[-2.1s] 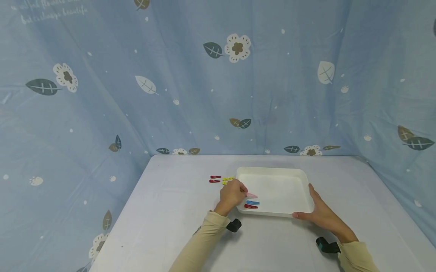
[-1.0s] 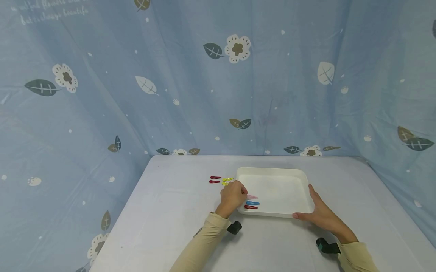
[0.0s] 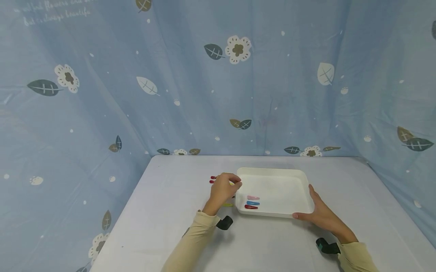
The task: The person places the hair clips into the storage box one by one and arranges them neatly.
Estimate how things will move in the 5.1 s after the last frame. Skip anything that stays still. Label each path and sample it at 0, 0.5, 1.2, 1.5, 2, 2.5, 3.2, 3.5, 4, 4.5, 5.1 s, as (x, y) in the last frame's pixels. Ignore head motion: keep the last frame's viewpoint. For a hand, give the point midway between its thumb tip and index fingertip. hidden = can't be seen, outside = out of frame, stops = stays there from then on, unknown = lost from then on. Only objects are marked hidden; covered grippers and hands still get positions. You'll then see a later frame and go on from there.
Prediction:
left hand: (240, 185) (220, 173) (206, 171) (205, 174) (206, 180) (208, 184) (209, 185) (208, 186) (209, 186) (210, 183) (213, 181)

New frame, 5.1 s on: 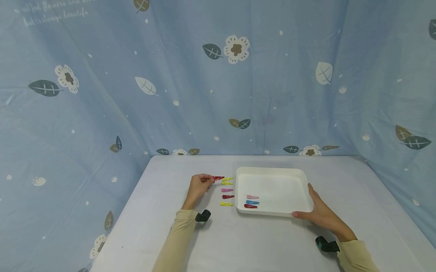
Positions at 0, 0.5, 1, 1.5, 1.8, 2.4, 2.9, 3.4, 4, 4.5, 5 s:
red hair clip: (218, 178) (221, 176) (226, 176) (233, 176) (235, 176) (240, 177) (245, 179) (249, 182) (251, 185) (251, 188) (250, 190)
left hand: (212, 181) (215, 179) (220, 178) (226, 177) (229, 178) (235, 179) (238, 180) (243, 184) (246, 187) stops

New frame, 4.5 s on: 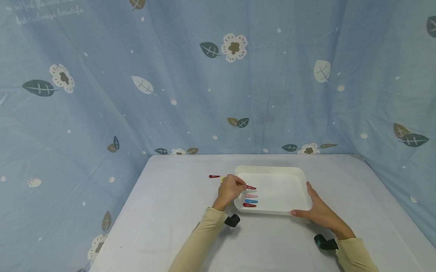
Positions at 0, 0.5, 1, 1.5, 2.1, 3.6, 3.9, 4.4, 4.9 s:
left hand: (245, 189) (244, 189) (244, 190) (244, 191) (245, 189) (203, 169) (202, 171) (204, 175) (207, 178)

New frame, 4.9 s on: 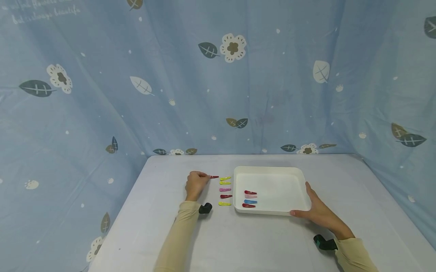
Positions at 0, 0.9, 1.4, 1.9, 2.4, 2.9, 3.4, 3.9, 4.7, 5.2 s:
red hair clip: (213, 177) (214, 177) (213, 177) (214, 178) (218, 177) (223, 175) (230, 175) (237, 176) (245, 179) (248, 180)
left hand: (206, 178) (207, 179) (207, 180) (208, 179) (211, 178) (217, 176) (223, 177) (230, 178) (239, 179) (243, 181)

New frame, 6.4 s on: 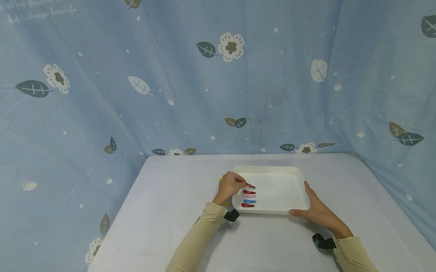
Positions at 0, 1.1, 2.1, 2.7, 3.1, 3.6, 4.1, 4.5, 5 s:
left hand: (245, 185) (244, 186) (244, 186) (238, 179) (225, 174) (216, 173) (211, 175) (211, 179) (214, 186)

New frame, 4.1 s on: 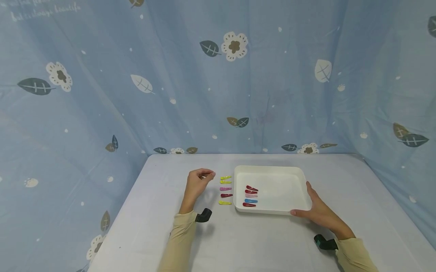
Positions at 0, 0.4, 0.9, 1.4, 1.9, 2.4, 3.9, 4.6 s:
purple-pink hair clip: (225, 189) (225, 189) (225, 189) (226, 189) (226, 189) (227, 188) (226, 181) (231, 176)
left hand: (213, 175) (213, 179) (215, 185) (218, 189) (220, 191) (219, 192) (219, 182) (225, 176)

